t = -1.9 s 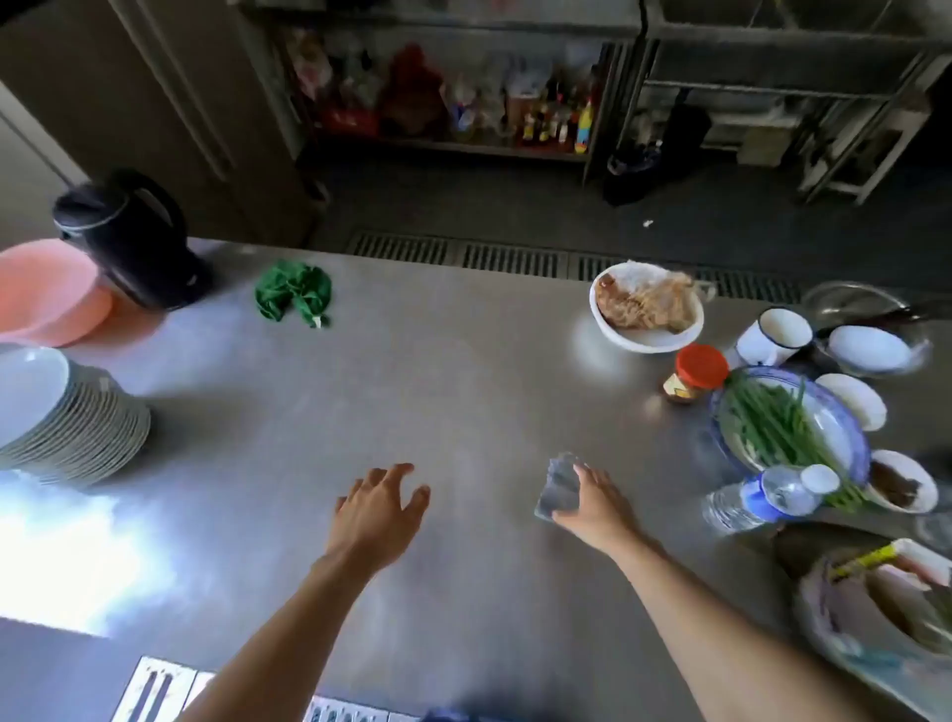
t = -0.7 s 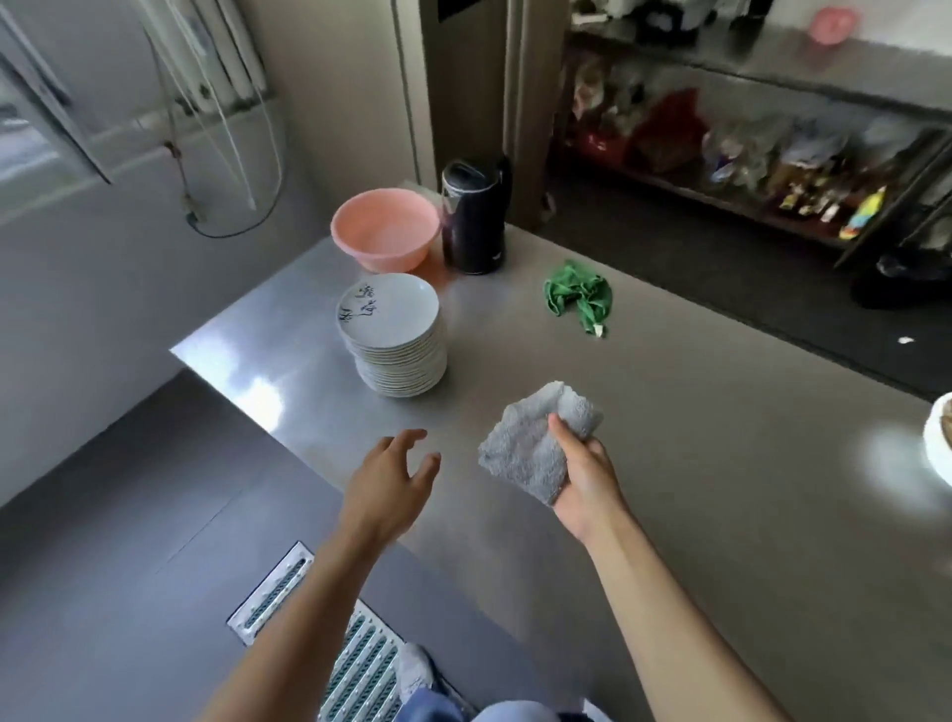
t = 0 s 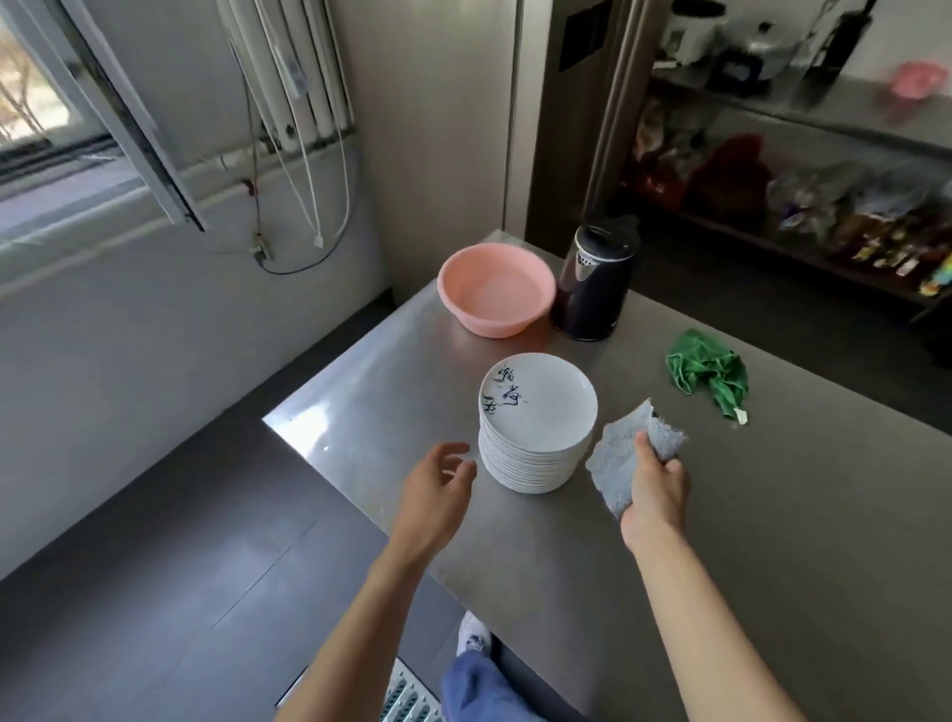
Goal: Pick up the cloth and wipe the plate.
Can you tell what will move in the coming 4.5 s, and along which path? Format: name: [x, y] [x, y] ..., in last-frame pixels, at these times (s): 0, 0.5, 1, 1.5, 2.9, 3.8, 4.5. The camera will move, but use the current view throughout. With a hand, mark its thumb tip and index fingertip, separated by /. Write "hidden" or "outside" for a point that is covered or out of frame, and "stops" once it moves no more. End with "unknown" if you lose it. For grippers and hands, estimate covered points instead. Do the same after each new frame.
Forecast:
gray cloth: [629, 454] [612, 411] [596, 411] [587, 408] [621, 457] [637, 587] [643, 585]
white plate with black calligraphy: [537, 402] [535, 402] [535, 409] [530, 408] [623, 494] [635, 590] [624, 581]
left hand: [466, 463]/[470, 450] [484, 379]/[493, 379] [484, 383]/[494, 379] [481, 389]/[490, 369] [571, 461]/[607, 438] [594, 583]/[620, 551] [570, 569]/[610, 537]
right hand: [639, 436]/[637, 448] [611, 403]/[605, 402] [585, 414]/[576, 418] [581, 414]/[576, 420] [590, 465]/[601, 435] [602, 603]/[621, 564] [610, 594]/[625, 563]

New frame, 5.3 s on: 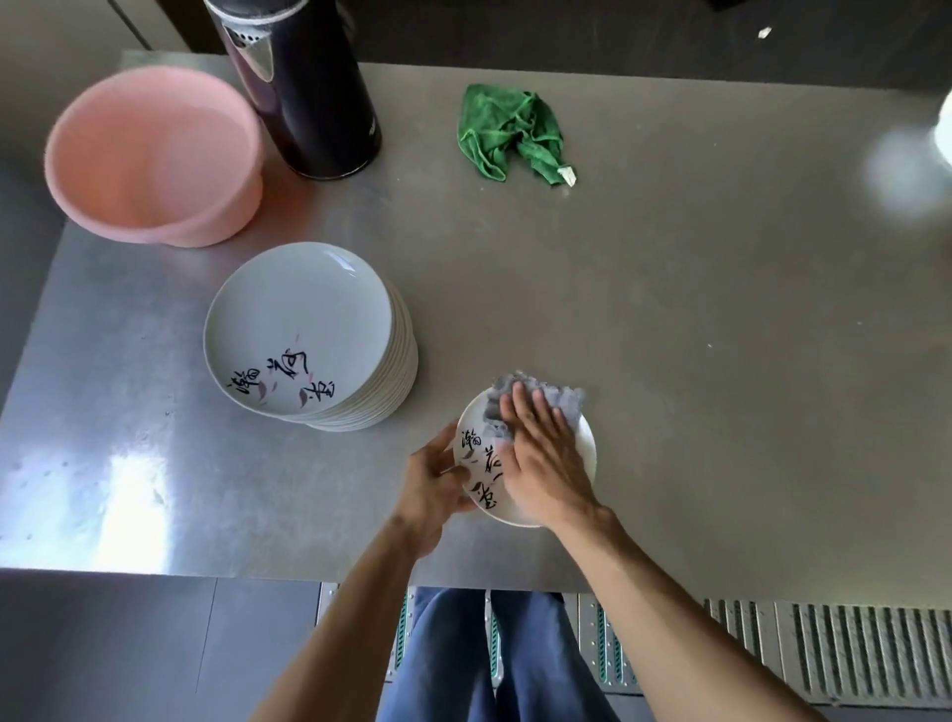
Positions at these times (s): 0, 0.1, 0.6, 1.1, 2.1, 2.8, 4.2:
gray cloth: [533, 408] [491, 419] [503, 412] [492, 416] [500, 426] [499, 426] [545, 435]
white plate with black calligraphy: [525, 456] [528, 448] [516, 452] [521, 449] [520, 462] [512, 462] [511, 482]
left hand: [462, 489]/[484, 425] [476, 479]/[491, 430] [467, 441]/[468, 426] [477, 462]/[492, 420] [487, 476]/[495, 441] [480, 491]/[475, 470] [478, 508]/[483, 476]
right hand: [503, 438]/[507, 391] [477, 454]/[471, 405] [495, 437]/[480, 403] [478, 445]/[470, 404] [490, 460]/[473, 421] [482, 455]/[468, 420] [516, 456]/[506, 428]

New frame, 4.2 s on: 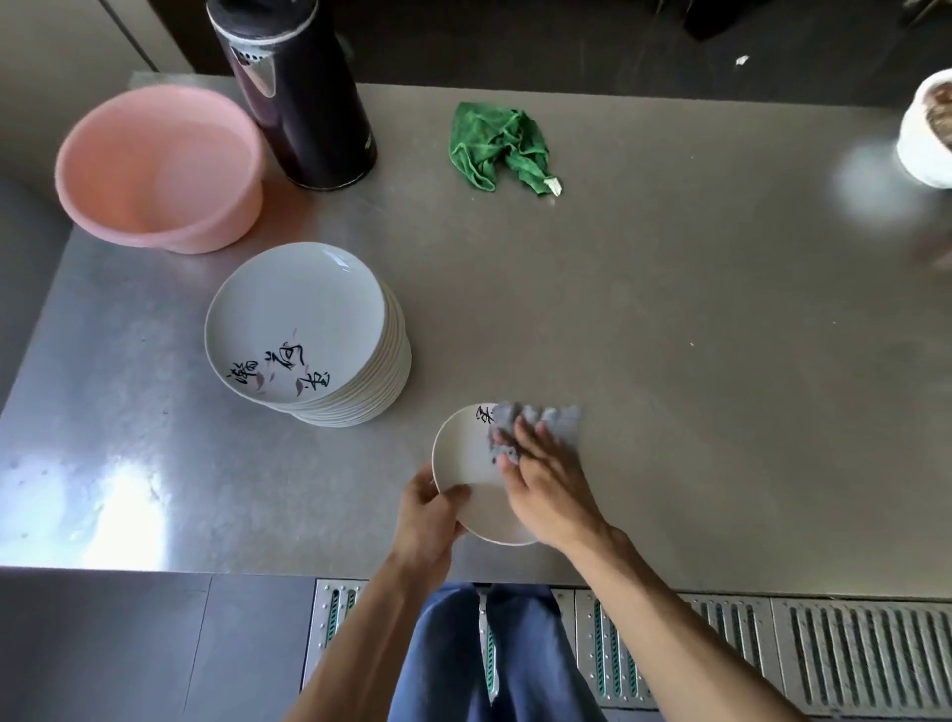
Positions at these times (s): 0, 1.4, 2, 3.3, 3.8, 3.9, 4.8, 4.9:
gray cloth: [534, 429] [528, 419] [524, 414] [490, 397] [473, 414] [478, 414] [480, 419] [493, 405]
white plate with black calligraphy: [501, 473] [501, 446] [503, 445] [490, 459] [493, 479] [498, 476] [510, 462] [506, 466]
left hand: [469, 499]/[474, 468] [464, 445]/[470, 450] [467, 435]/[474, 438] [467, 441]/[470, 425] [470, 445]/[478, 439] [470, 455]/[475, 442] [482, 447]/[491, 439] [483, 456]/[486, 445]
right hand: [506, 449]/[497, 423] [513, 440]/[520, 395] [494, 438]/[510, 395] [475, 414]/[470, 374] [470, 414]/[464, 396] [479, 424]/[472, 402] [476, 438]/[463, 408] [489, 423]/[479, 393]

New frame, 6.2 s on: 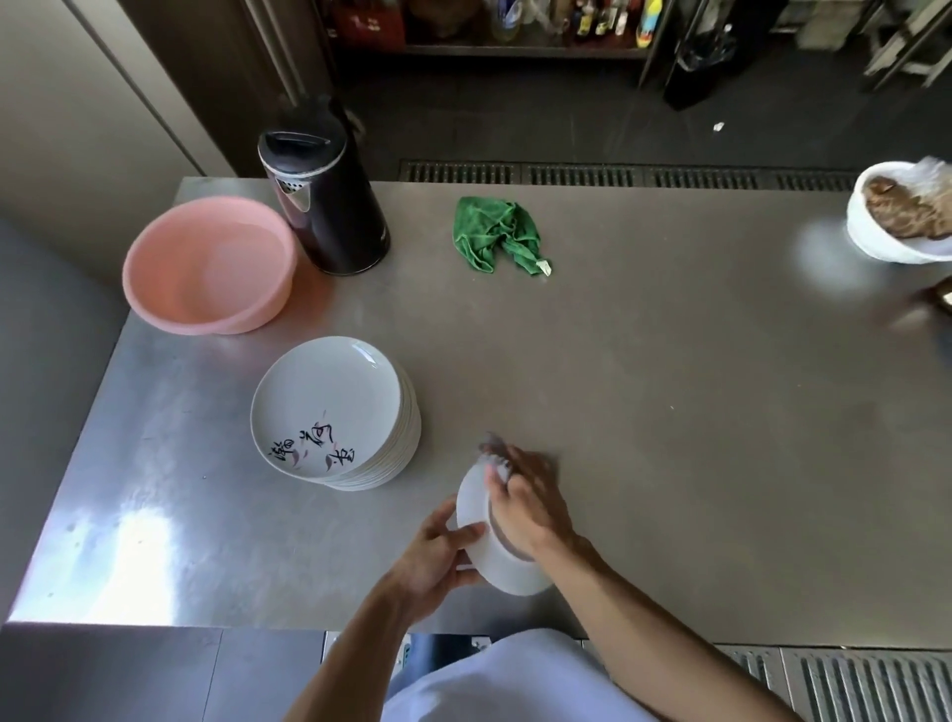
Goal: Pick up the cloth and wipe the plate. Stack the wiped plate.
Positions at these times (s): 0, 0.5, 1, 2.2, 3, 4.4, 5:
gray cloth: [510, 462] [522, 464] [469, 471] [527, 464] [613, 441] [543, 392] [400, 367]
white plate with black calligraphy: [509, 525] [478, 499] [492, 517] [502, 522] [538, 458] [531, 405] [531, 405]
left hand: [488, 528]/[489, 499] [463, 506]/[465, 491] [484, 531]/[486, 501] [478, 516]/[483, 489] [474, 487]/[487, 469] [487, 398]/[493, 384] [252, 437]/[271, 414]
right hand: [493, 465]/[487, 446] [514, 468]/[516, 475] [469, 489]/[453, 471] [514, 467]/[516, 474] [579, 438]/[581, 436] [553, 391]/[562, 415] [407, 362]/[403, 385]

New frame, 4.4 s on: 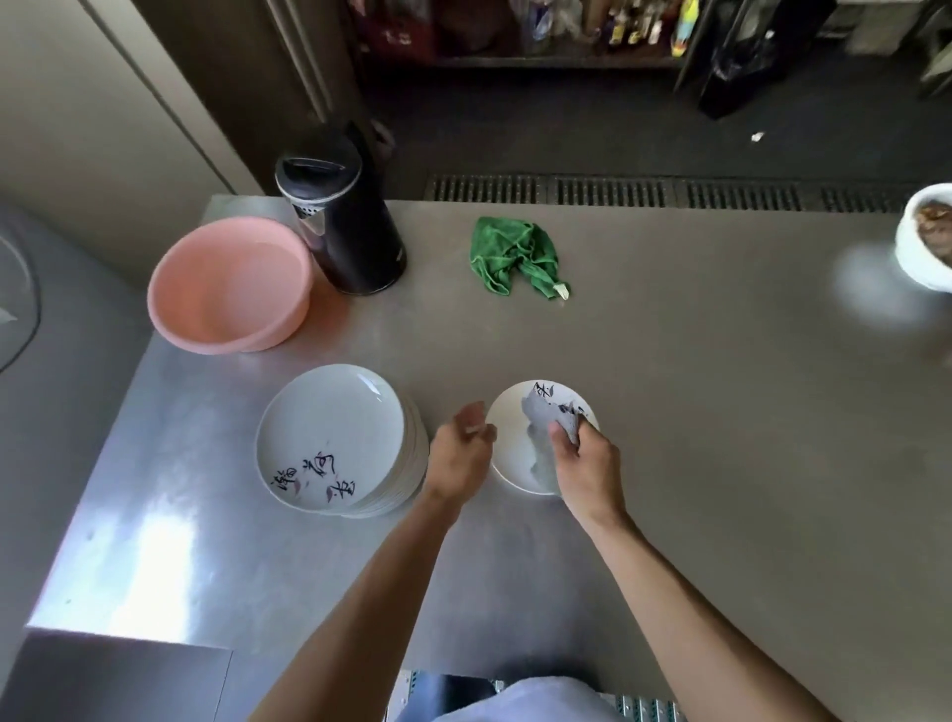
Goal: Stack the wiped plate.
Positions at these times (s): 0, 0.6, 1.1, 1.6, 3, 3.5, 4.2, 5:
gray cloth: [547, 427] [397, 400] [404, 404] [551, 410] [517, 545] [509, 561] [478, 540] [505, 524]
white plate with black calligraphy: [330, 438] [334, 434] [340, 432] [469, 455] [506, 567] [492, 559] [501, 578] [503, 579]
left hand: [488, 431]/[496, 416] [248, 467]/[267, 445] [253, 474]/[267, 449] [390, 496]/[411, 453] [447, 611]/[466, 553] [431, 608]/[447, 545] [437, 612]/[459, 555] [450, 598]/[469, 563]
right hand: [558, 426]/[567, 453] [404, 396]/[400, 419] [414, 395]/[407, 418] [572, 411]/[553, 428] [494, 577]/[497, 530] [499, 597]/[493, 565] [467, 571]/[461, 529] [483, 553]/[479, 516]

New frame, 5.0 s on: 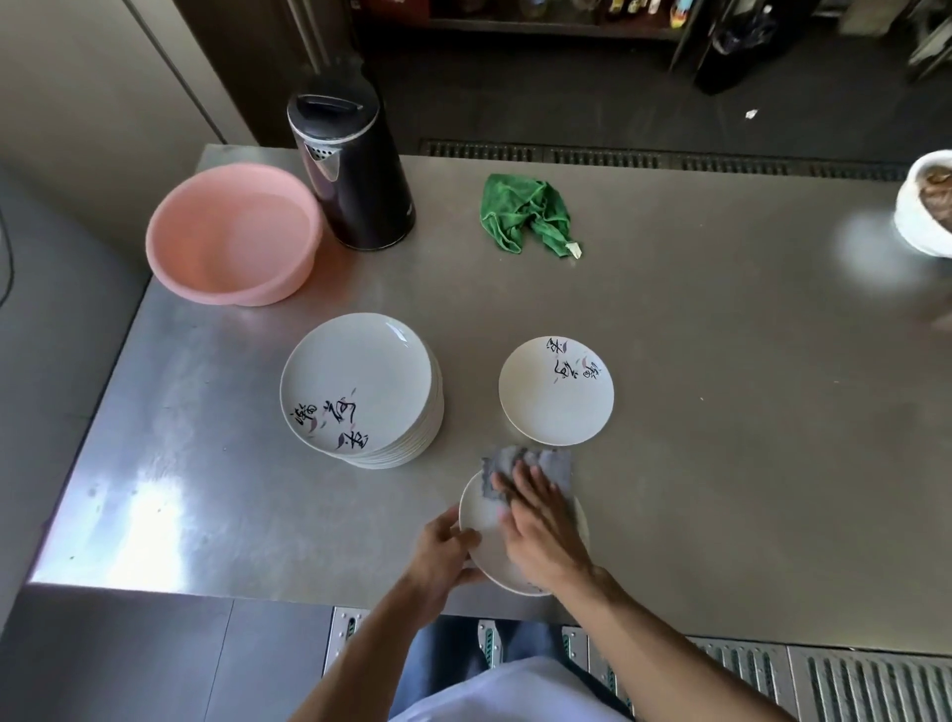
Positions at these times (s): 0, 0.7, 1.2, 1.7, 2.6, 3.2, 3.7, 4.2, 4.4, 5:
gray cloth: [527, 475] [487, 491] [486, 490] [492, 481] [505, 473] [511, 473] [504, 472] [510, 472] [500, 486] [507, 533]
white plate with black calligraphy: [522, 529] [509, 531] [508, 530] [503, 529] [495, 519] [506, 525] [494, 519] [501, 529] [498, 532] [499, 499]
left hand: [475, 544]/[492, 511] [473, 529]/[475, 515] [478, 548]/[484, 514] [452, 520]/[459, 521] [456, 531]/[451, 527] [462, 544]/[478, 521] [456, 540]/[455, 532] [463, 548]/[476, 528] [456, 548]/[471, 528] [451, 515]/[460, 477]
right hand: [506, 502]/[500, 468] [479, 527]/[462, 496] [475, 518]/[467, 484] [483, 506]/[479, 478] [495, 501]/[494, 475] [492, 495]/[488, 470] [494, 493]/[491, 472] [494, 504]/[485, 477] [488, 520]/[479, 495] [536, 556]/[510, 530]

